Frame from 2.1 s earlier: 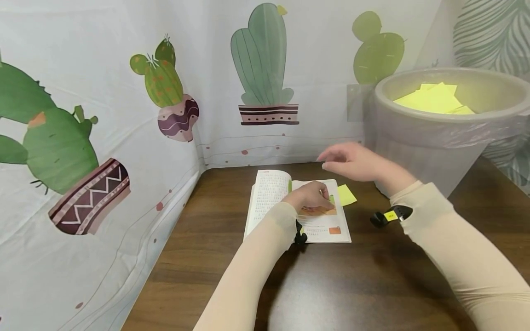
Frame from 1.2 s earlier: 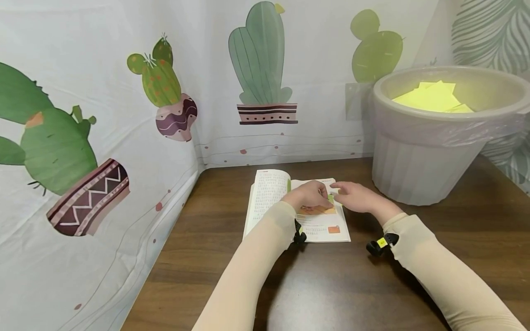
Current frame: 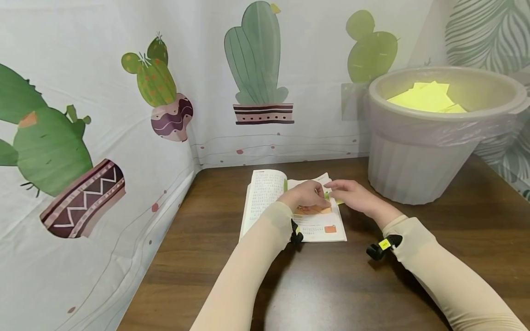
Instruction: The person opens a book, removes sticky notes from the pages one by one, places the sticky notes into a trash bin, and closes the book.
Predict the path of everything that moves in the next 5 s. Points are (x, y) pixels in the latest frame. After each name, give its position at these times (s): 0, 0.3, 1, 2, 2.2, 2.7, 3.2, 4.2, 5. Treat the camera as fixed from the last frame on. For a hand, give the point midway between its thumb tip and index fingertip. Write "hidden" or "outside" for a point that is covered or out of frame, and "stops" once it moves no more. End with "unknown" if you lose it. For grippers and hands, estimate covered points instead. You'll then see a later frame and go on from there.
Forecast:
left hand: (319, 203) (320, 202) (321, 202) (314, 187) (310, 190) (300, 196) (288, 197) (270, 201) (268, 201)

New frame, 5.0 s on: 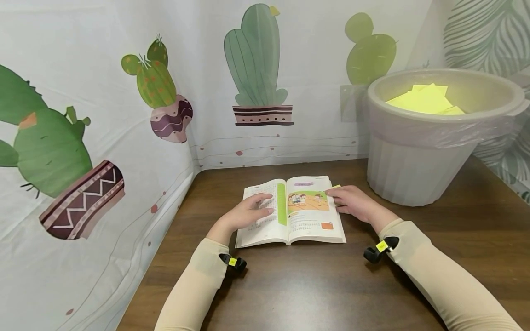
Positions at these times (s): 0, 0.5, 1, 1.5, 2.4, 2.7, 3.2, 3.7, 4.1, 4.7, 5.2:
right hand: (319, 193) (319, 192) (320, 191) (322, 187) (321, 180) (318, 180) (310, 181) (295, 177) (284, 179) (275, 202) (271, 226)

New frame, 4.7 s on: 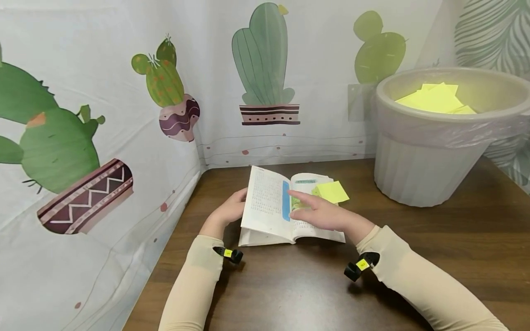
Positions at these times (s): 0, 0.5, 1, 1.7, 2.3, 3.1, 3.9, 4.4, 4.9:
left hand: (255, 194) (243, 189) (246, 199) (247, 202) (248, 201) (249, 202) (249, 202) (253, 201) (275, 208)
right hand: (282, 202) (277, 226) (280, 231) (283, 228) (291, 216) (300, 204) (316, 195) (319, 193) (319, 192)

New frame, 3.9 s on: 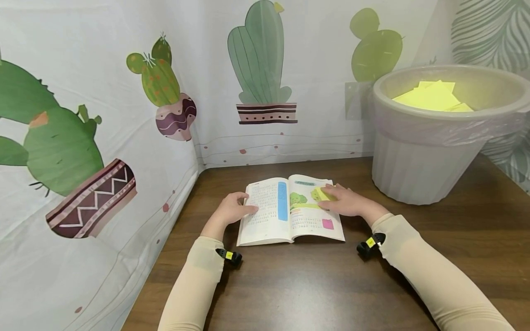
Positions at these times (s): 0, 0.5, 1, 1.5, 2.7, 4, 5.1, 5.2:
yellow sticky note: (326, 194) (325, 191) (324, 191) (325, 191) (333, 192) (340, 192) stops
left hand: (247, 201) (251, 201) (273, 208) (283, 211) (305, 201) (313, 195) (317, 194) (317, 193)
right hand: (313, 194) (317, 192) (317, 191) (318, 190) (327, 182) (339, 182) stops

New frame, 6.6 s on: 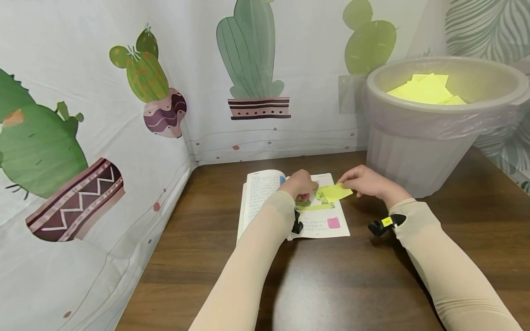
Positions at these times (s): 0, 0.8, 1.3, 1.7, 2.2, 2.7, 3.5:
yellow sticky note: (335, 192) (335, 188) (334, 179) (332, 172) (331, 168) (328, 166) (355, 121)
right hand: (332, 185) (334, 180) (333, 172) (330, 167) (331, 164) (330, 161) (359, 110)

